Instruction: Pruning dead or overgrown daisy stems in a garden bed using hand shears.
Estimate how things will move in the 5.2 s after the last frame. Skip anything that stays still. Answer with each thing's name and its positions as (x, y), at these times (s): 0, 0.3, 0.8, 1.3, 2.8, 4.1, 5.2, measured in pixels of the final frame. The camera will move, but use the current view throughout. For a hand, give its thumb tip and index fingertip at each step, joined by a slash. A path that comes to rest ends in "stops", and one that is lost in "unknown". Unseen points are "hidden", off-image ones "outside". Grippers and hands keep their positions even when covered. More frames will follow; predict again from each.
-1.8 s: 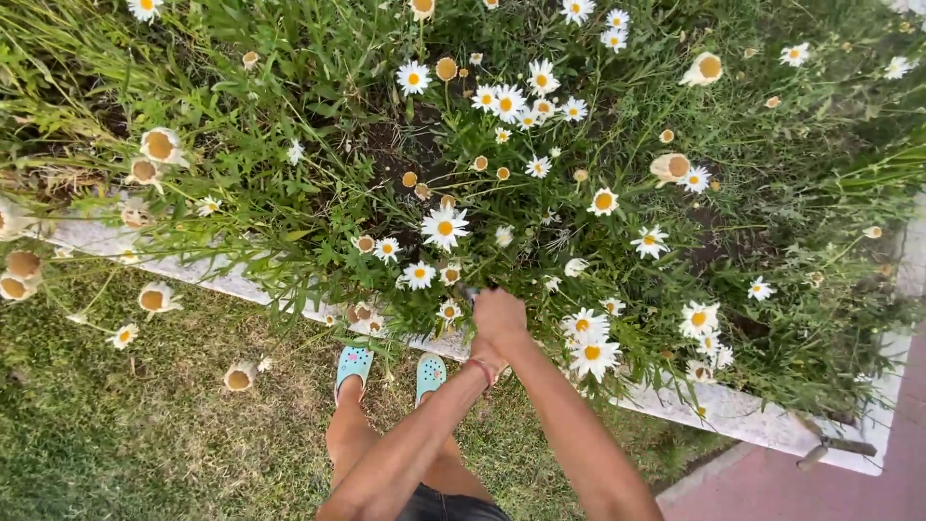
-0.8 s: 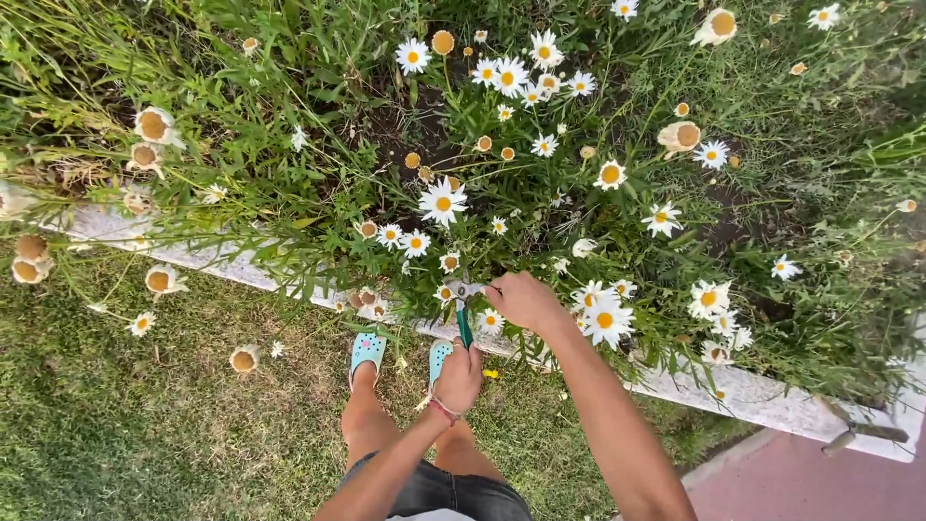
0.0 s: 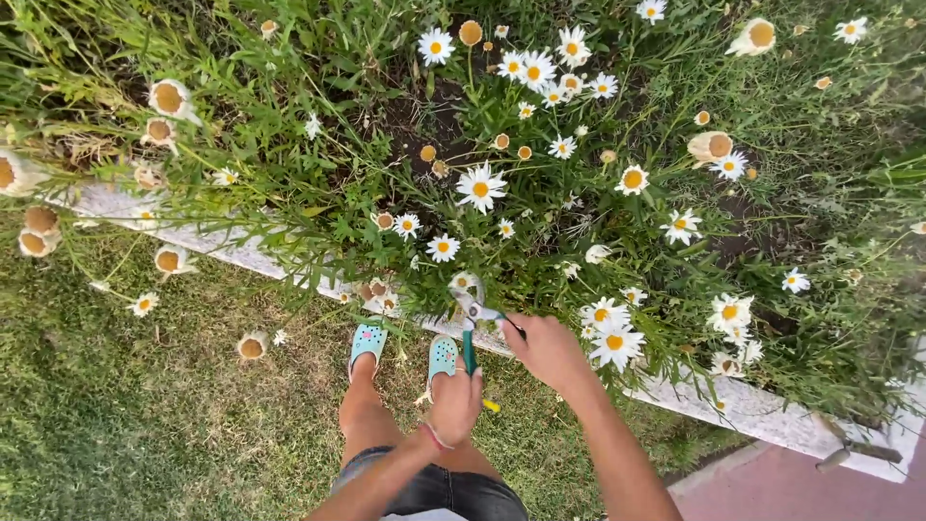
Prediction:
green-handled pruning shears: (475, 318) (483, 329) (473, 311) (444, 342) (381, 322) (377, 289) (458, 293)
left hand: (480, 369)/(472, 366) (495, 377)/(500, 382) (484, 355)/(491, 369) (453, 390)/(443, 386) (384, 373)/(377, 364) (346, 342)/(351, 331) (412, 343)/(412, 339)
right hand: (503, 327)/(503, 325) (499, 323)/(516, 342) (479, 310)/(494, 329) (463, 349)/(464, 343) (404, 324)/(408, 326) (391, 318)/(400, 305) (474, 335)/(474, 320)

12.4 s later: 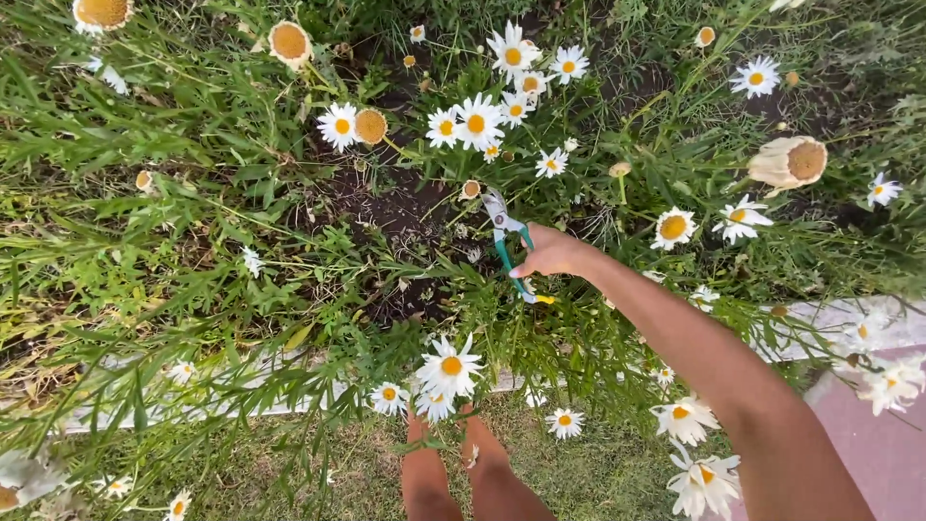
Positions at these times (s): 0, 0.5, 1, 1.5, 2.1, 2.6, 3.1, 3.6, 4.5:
green-handled pruning shears: (505, 232) (494, 219) (489, 209) (477, 200) (529, 228) (635, 292) (665, 282) (647, 274) (663, 252)
right hand: (508, 269)/(523, 248) (484, 235)/(533, 241) (475, 225)/(526, 220) (471, 214)/(513, 212) (548, 247)/(556, 250) (666, 337)/(643, 329) (689, 334)/(658, 316) (706, 335)/(692, 298) (697, 315)/(676, 285)

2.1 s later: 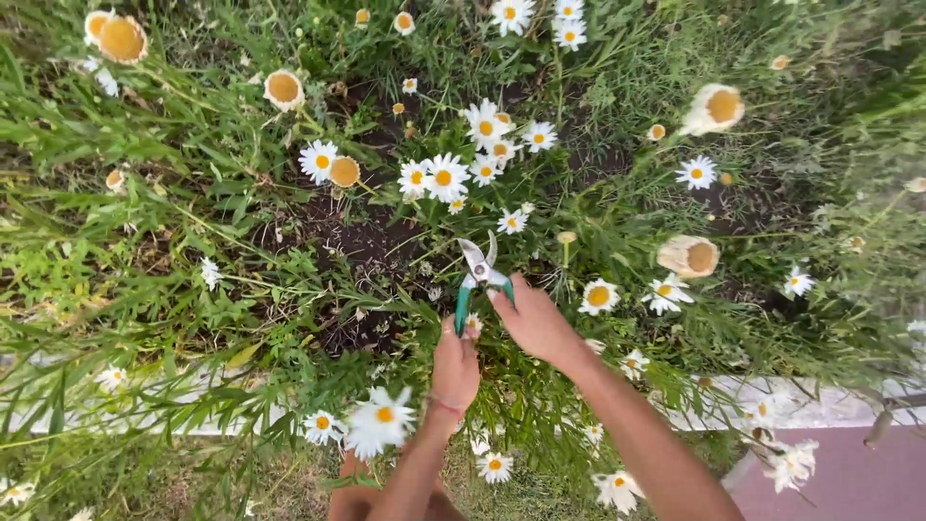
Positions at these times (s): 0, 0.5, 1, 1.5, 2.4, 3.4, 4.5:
green-handled pruning shears: (480, 276) (563, 347) (588, 341) (574, 332) (587, 314) (686, 298) (704, 169)
left hand: (466, 332)/(472, 320) (532, 378)/(522, 376) (564, 379)/(554, 381) (528, 351)/(518, 357) (575, 345)/(549, 343) (624, 313)/(615, 343) (638, 192)/(610, 222)
right hand: (493, 296)/(501, 300) (585, 391)/(568, 382) (602, 390)/(580, 371) (615, 393)/(609, 358) (606, 374)/(595, 345) (737, 371)/(727, 329) (778, 217)/(754, 186)

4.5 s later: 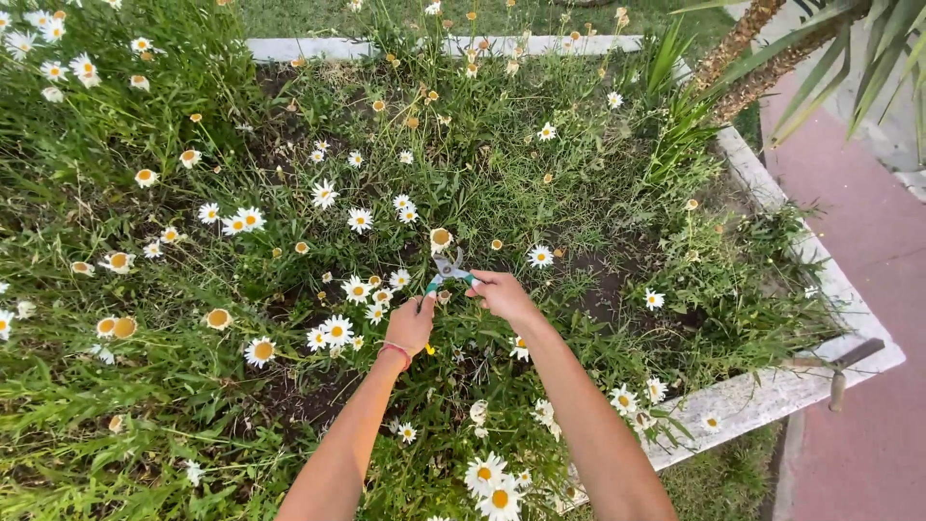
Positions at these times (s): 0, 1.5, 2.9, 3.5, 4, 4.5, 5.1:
green-handled pruning shears: (450, 274) outside outside outside outside outside outside
left hand: (431, 297)/(432, 318) outside outside outside outside outside outside
right hand: (478, 285)/(472, 273) outside outside outside outside outside outside

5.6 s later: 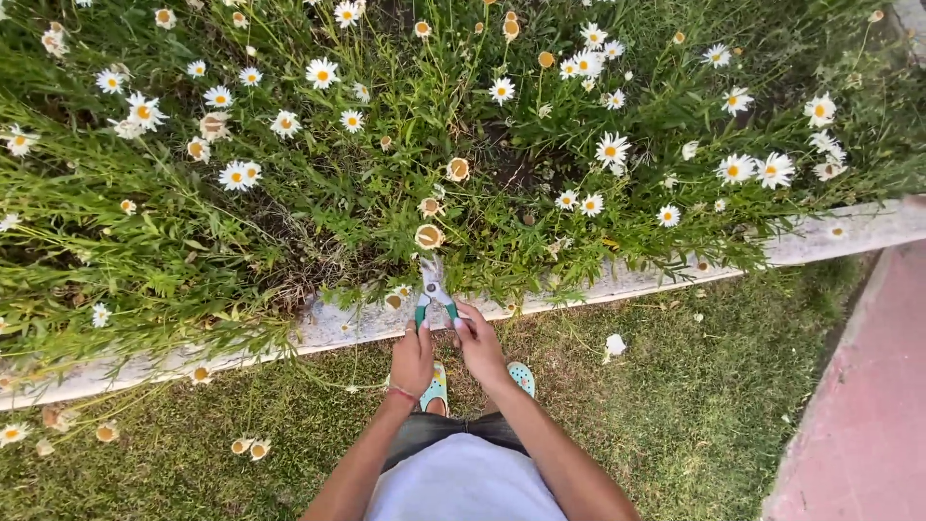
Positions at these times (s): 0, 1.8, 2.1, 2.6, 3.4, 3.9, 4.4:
green-handled pruning shears: (433, 292) (466, 435) (461, 367) (428, 314) (434, 306) (401, 250) (446, 307)
left hand: (426, 324)/(430, 335) (482, 444)/(485, 453) (453, 415)/(438, 408) (431, 341)/(442, 359) (425, 340)/(423, 335) (408, 289)/(418, 296) (435, 337)/(444, 344)
right hand: (459, 325)/(454, 305) (549, 301)/(548, 301) (491, 348)/(490, 352) (449, 315)/(445, 307) (458, 321)/(448, 319) (419, 273)/(409, 279) (472, 317)/(468, 334)

